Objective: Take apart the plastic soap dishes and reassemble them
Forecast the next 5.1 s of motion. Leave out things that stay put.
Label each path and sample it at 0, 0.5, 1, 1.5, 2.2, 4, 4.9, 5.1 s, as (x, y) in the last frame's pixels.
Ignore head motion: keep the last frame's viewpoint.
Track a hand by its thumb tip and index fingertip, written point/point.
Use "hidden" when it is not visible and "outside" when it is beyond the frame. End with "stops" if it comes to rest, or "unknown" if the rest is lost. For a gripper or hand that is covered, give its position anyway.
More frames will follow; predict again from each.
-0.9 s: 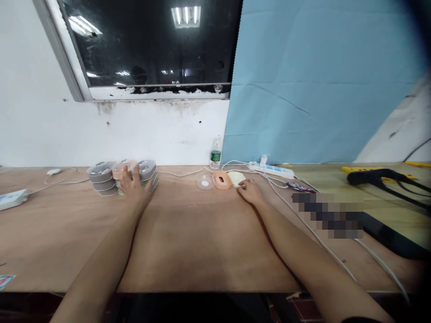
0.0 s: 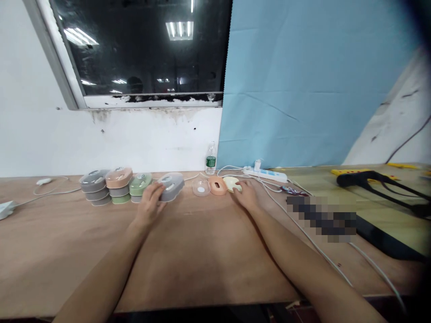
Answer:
grey slotted soap dish body: (171, 186) (191, 209) (188, 210) (187, 215) (189, 213) (182, 195) (217, 183) (216, 181)
cream soap dish base: hidden hidden (186, 227) (181, 229) (189, 228) (185, 218) stops
clear soap dish lid: (171, 180) (192, 204) (187, 203) (182, 196) (201, 187) stops
left hand: (165, 199)/(165, 186) (184, 221)/(188, 202) (186, 222)/(182, 192) (170, 193)/(169, 187) (186, 228)/(186, 204) (162, 195)/(173, 194) (186, 223)/(185, 207) (186, 224)/(185, 207)
right hand: (235, 188)/(235, 185) (201, 213)/(199, 197) (201, 201)/(199, 197) (199, 205)/(195, 193) (205, 188)/(205, 189) (198, 195)/(194, 193) (214, 189)/(214, 184) (214, 190)/(212, 185)

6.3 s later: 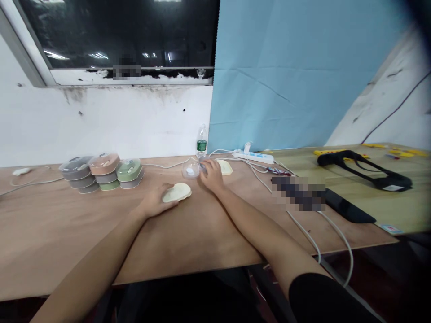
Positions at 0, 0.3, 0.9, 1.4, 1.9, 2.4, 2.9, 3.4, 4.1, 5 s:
green slotted soap dish body: (129, 170) (129, 170) (129, 170) (132, 170) (132, 171) (134, 172) (136, 173) (160, 182) (170, 194) (174, 195)
cream soap dish base: (177, 193) (169, 186) (172, 170) (233, 157) (222, 164) (223, 164) (223, 163) (221, 163) (223, 166) (223, 166)
clear soap dish lid: (129, 166) (129, 166) (129, 166) (131, 166) (131, 166) (133, 167) (134, 169) (158, 178) (167, 187) (177, 174)
left hand: (177, 202)/(174, 186) (160, 178)/(169, 186) (144, 173)/(163, 177) (137, 178)/(129, 166) (139, 180)/(131, 167) (136, 178)/(129, 169) (140, 180)/(131, 170) (160, 188)/(157, 176) (166, 191)/(164, 176) (155, 180)/(159, 178)
right hand: (202, 171)/(199, 163) (186, 183)/(178, 182) (185, 183)/(183, 183) (231, 166)/(231, 166) (223, 170)/(223, 170) (226, 172)/(223, 170) (224, 171)/(222, 170) (225, 166)/(222, 160) (180, 192)/(175, 180) (187, 182)/(186, 178)

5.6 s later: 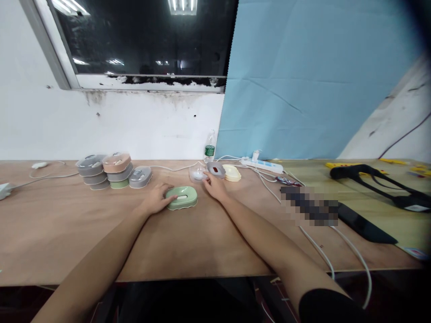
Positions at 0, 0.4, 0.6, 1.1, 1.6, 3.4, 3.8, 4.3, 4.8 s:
green slotted soap dish body: (181, 197) (182, 196) (182, 196) (178, 190) (178, 189) (200, 159) (220, 159) (215, 166) (214, 168)
cream soap dish base: (182, 206) (187, 205) (186, 205) (180, 198) (179, 195) (173, 211) stops
left hand: (177, 196)/(175, 188) (178, 206)/(177, 188) (179, 209)/(177, 187) (176, 195)/(173, 183) (171, 188)/(170, 184) (163, 181)/(167, 181) (174, 191)/(175, 190) stops
right hand: (205, 181)/(203, 173) (201, 186)/(199, 172) (200, 185)/(198, 174) (191, 197)/(190, 179) (190, 198)/(188, 182) (204, 178)/(204, 174) (222, 170)/(220, 166) (219, 172)/(216, 168) (221, 172)/(217, 169)

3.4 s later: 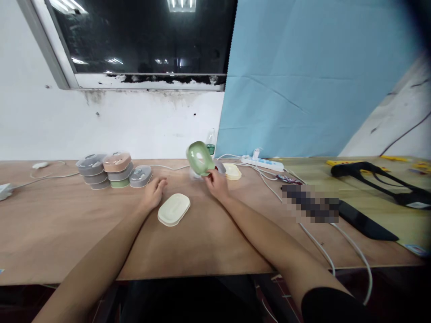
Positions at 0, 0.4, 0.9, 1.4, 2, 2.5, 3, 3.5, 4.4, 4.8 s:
green slotted soap dish body: (200, 158) (220, 158) (215, 164) stops
left hand: (163, 180)/(167, 180) (174, 190)/(175, 188) stops
right hand: (204, 177)/(204, 173) (222, 169)/(220, 165) (219, 170)/(216, 167) (221, 170)/(217, 167) (214, 174)/(217, 166) (216, 171)/(219, 170) stops

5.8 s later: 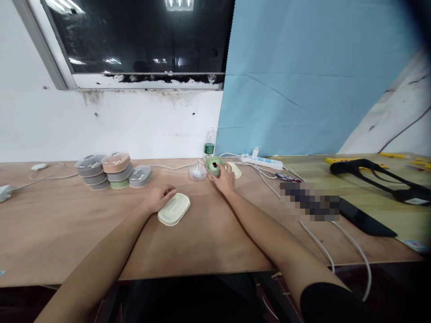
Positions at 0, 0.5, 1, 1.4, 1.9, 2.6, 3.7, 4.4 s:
cream soap dish base: (174, 209) (174, 209) (174, 209) (174, 209) (175, 205) (181, 191) (241, 162) (233, 167)
left hand: (175, 191)/(176, 190) (175, 191)/(176, 190) (175, 191)/(176, 190) (179, 198)/(178, 192) (179, 202)/(180, 189) (181, 197)/(178, 176) (160, 187)/(151, 178) (166, 191)/(160, 183)
right hand: (213, 174)/(216, 165) (214, 172)/(218, 166) (213, 172)/(219, 170) (213, 172)/(220, 165) (195, 187)/(191, 179) (195, 188)/(187, 181) (244, 169)/(248, 165) (235, 173)/(240, 164)

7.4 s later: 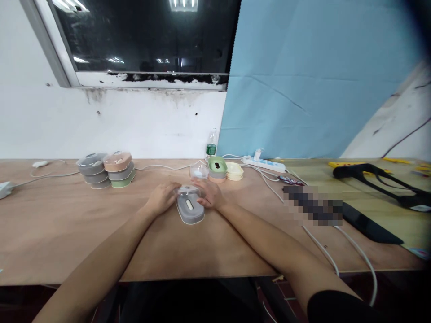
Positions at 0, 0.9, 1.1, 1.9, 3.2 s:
grey soap dish with cream base: (191, 208) (190, 209) (190, 209) (190, 209) (178, 187)
clear soap dish lid: (189, 192) (196, 169) stops
left hand: (179, 194)/(182, 187) (187, 204)/(187, 188) (187, 205)/(188, 192) (187, 208)/(187, 191) (184, 201)/(168, 170)
right hand: (196, 200)/(193, 183) (199, 183)/(201, 175) (204, 177)/(207, 168) (203, 181)/(202, 173) (189, 205)/(187, 179)

